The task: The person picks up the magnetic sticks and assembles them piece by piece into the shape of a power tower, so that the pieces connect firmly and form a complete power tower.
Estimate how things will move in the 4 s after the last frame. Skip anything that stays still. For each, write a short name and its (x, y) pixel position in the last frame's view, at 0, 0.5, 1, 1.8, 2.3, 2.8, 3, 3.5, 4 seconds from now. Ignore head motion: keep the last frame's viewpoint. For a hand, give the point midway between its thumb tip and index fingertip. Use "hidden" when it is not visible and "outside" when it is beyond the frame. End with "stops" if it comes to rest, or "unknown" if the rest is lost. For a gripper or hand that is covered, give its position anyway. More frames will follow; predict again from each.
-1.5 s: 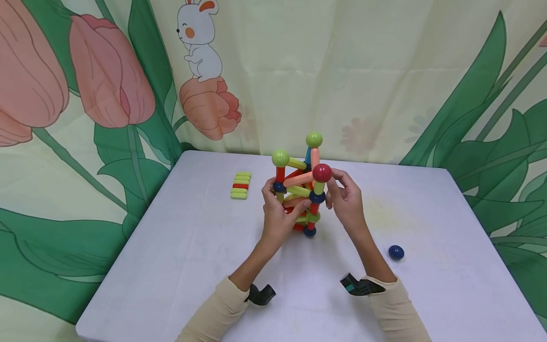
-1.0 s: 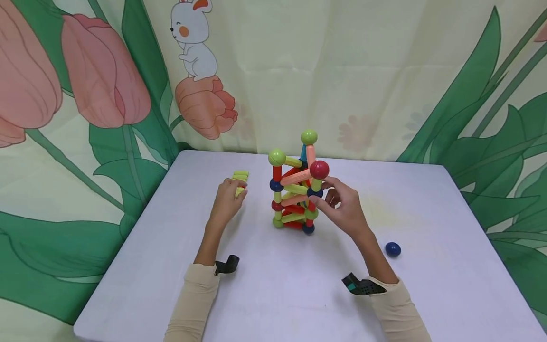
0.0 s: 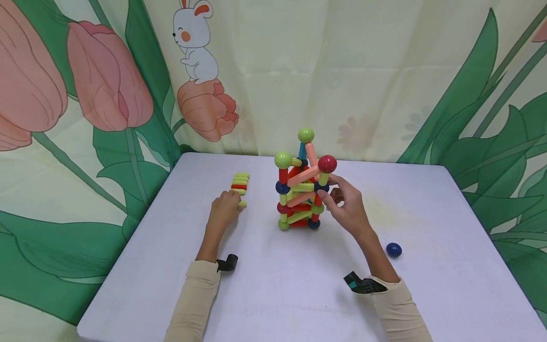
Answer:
lime green magnetic stick: (242, 204) (267, 160) (293, 145) stops
lime green magnetic stick: (239, 192) hidden hidden hidden hidden (242, 192) (242, 192) (240, 194) (256, 167)
left hand: (242, 206) (270, 156) (293, 139) (299, 127) (282, 137) (242, 197) (242, 196) (239, 197) (261, 169)
right hand: (324, 185) (324, 185) (324, 186) (324, 186) (321, 190) (313, 192) (311, 195) (309, 196) (314, 193)

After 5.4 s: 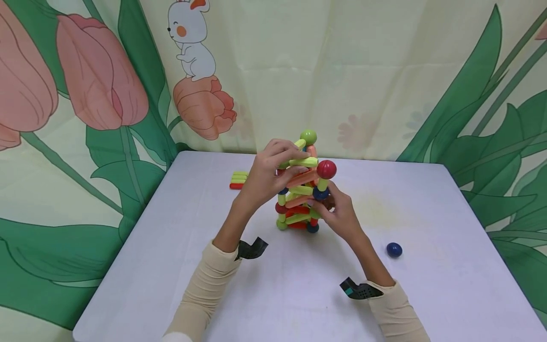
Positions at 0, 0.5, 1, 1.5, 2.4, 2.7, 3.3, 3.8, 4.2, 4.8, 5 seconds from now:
lime green magnetic stick: (299, 144) (299, 144) (299, 151) (305, 146) (313, 160) stops
lime green magnetic stick: (303, 162) (300, 165) (290, 167) (282, 155) (291, 158) stops
red magnetic stick: (236, 186) (236, 186) (236, 186) (236, 186) (253, 169) (265, 144) (297, 169) (301, 173) stops
left hand: (310, 167) (306, 161) (288, 168) (278, 165) (256, 175) (272, 150) (301, 173) (303, 177) (304, 176) (240, 183) (240, 189)

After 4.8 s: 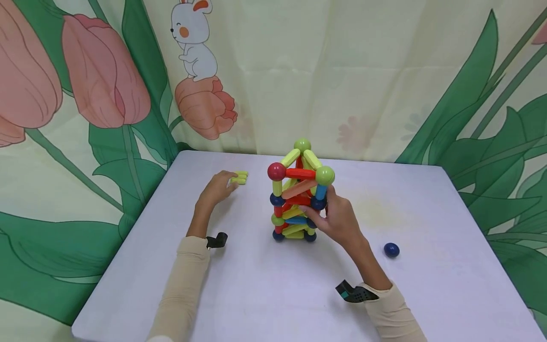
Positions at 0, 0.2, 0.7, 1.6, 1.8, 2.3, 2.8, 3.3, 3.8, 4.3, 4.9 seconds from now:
magnetic stick-and-ball tower: (297, 194) (298, 194) (299, 194) (300, 194) (300, 194) (300, 194) (313, 192) stops
lime green magnetic stick: (312, 160) (312, 160) (312, 160) (312, 160) (312, 160) (312, 160) (322, 151) stops
lime green magnetic stick: (291, 158) (291, 158) (291, 158) (291, 158) (291, 158) (291, 158) (300, 158) (307, 159) stops
red magnetic stick: (300, 174) (300, 174) (300, 174) (300, 174) (300, 174) (300, 174) (327, 168) (333, 163) stops
lime green magnetic stick: (239, 181) (241, 181) (244, 181) (262, 148) (276, 153) (277, 153) (308, 160) (319, 159) stops
lime green magnetic stick: (242, 177) (242, 177) (242, 177) (242, 177) (242, 177) (242, 177) (242, 176) (242, 177) (244, 180) (277, 135) (307, 130)
left hand: (240, 182) (240, 189) (244, 185) (269, 153) (280, 159) (257, 154) (238, 179) (240, 180) (245, 183) (283, 140) (308, 135)
right hand: (312, 199) (313, 199) (313, 199) (314, 199) (315, 199) (315, 200) (333, 183) (342, 176) stops

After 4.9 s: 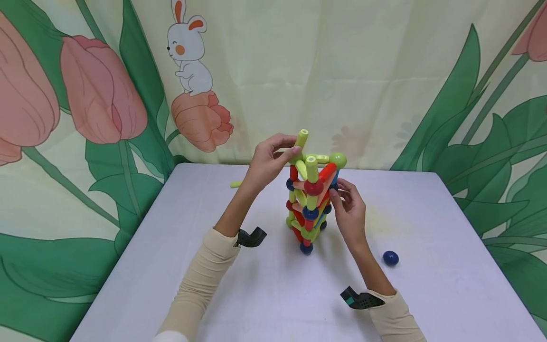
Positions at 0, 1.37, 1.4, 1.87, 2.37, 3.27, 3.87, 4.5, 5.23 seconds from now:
magnetic stick-and-ball tower: (311, 200) (298, 208) (298, 207) (298, 207) (303, 214) (296, 212) (292, 211) (288, 210) (287, 209)
lime green magnetic stick: (319, 159) (313, 177) (313, 177) (313, 178) hidden hidden hidden hidden hidden
lime green magnetic stick: (302, 169) (291, 174) (291, 173) (291, 174) (292, 174) (295, 175) (293, 173) (288, 171) (288, 171)
red magnetic stick: (327, 173) (299, 190) (299, 190) (299, 191) (298, 191) (296, 193) (291, 190) (285, 188) (285, 188)
lime green magnetic stick: (312, 169) (273, 166) (273, 166) (273, 167) (271, 165) (274, 164) (282, 165) stops
lime green magnetic stick: (301, 142) (308, 149) (308, 149) (307, 149) (309, 149) (315, 154) stops
lime green magnetic stick: (236, 184) (244, 185) (245, 183) (241, 141) (317, 176) (316, 179) (309, 179) (303, 178) (303, 178)
dark blue magnetic ball: (391, 257) (391, 257) (391, 257) (391, 257) (391, 257) (391, 257) (391, 257) (376, 219) (356, 171)
left hand: (303, 145) (248, 184) (249, 182) (246, 143) (323, 174) (281, 165) (286, 169) (282, 170) (286, 166)
right hand: (338, 185) (327, 196) (330, 194) (323, 197) (322, 202) (321, 204) (317, 203) (382, 256) (355, 170)

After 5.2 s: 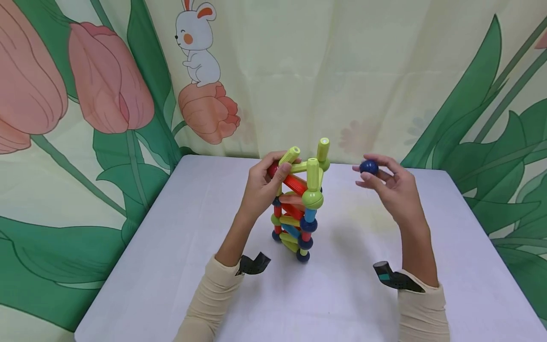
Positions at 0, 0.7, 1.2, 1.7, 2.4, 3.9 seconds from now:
dark blue magnetic ball: (368, 168) (324, 133) (308, 140) (304, 145) stops
left hand: (296, 161) (295, 161) (294, 161) (295, 161) (301, 148) (297, 176)
right hand: (366, 167) (328, 131) (312, 137) (315, 150) (313, 154) (317, 185)

